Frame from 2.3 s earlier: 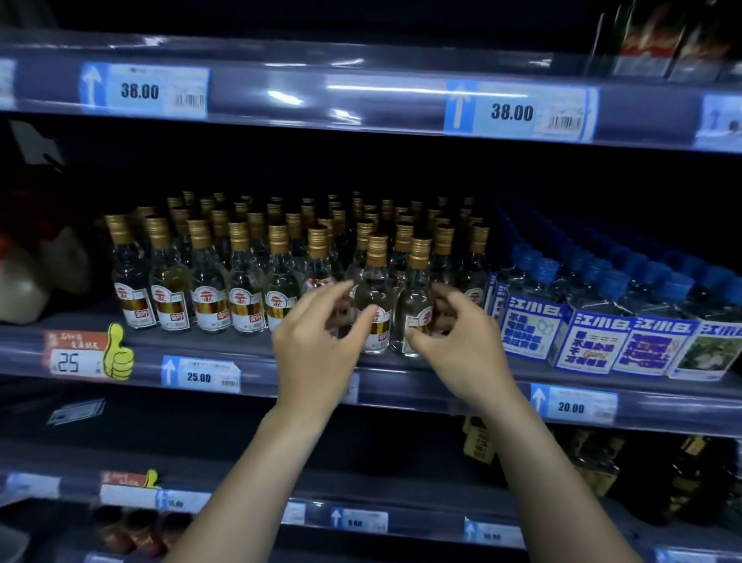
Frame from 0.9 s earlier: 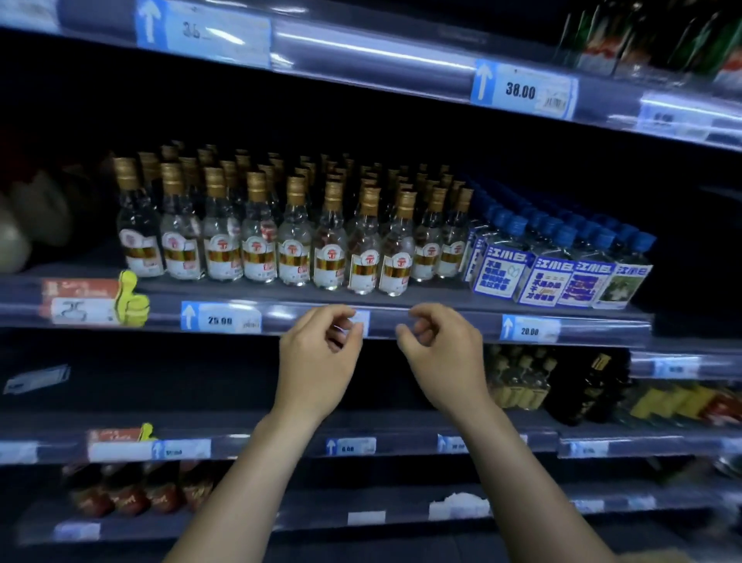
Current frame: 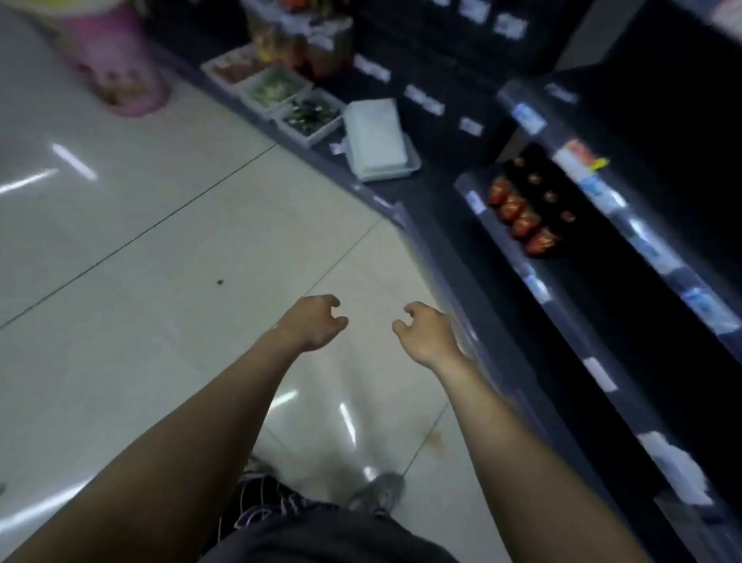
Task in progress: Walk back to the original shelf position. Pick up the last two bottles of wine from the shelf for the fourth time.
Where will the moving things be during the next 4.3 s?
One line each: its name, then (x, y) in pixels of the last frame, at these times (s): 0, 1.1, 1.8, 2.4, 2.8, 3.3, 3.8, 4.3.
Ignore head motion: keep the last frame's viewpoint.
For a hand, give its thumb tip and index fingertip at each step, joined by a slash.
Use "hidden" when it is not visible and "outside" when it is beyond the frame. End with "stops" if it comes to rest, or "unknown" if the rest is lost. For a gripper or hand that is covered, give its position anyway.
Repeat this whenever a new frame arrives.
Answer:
left hand: (347, 317)/(337, 304) outside outside outside unknown
right hand: (396, 323)/(406, 310) outside outside outside unknown

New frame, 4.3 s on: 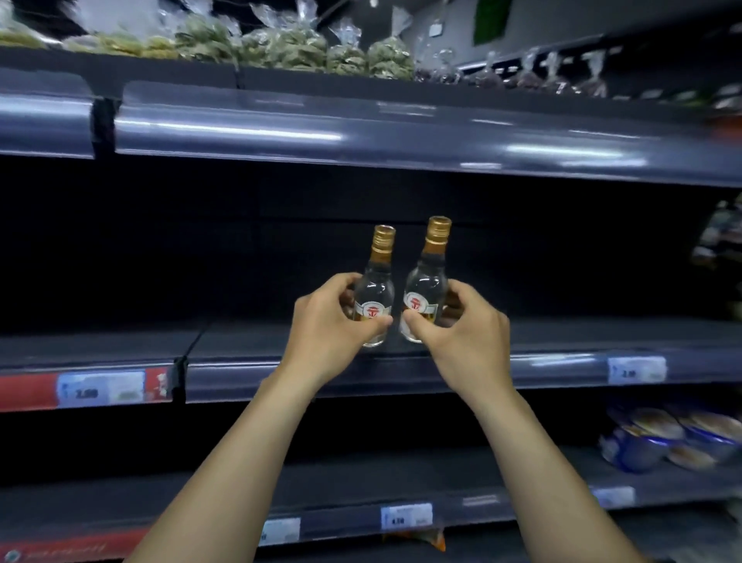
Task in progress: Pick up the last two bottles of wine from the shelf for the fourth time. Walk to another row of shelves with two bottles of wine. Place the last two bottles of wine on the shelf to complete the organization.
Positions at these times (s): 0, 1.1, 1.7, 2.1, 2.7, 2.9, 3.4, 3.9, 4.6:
small clear liquor bottle with gold cap: (374, 290) outside hidden hidden hidden hidden hidden hidden hidden
left hand: (393, 320)/(375, 285) outside unknown

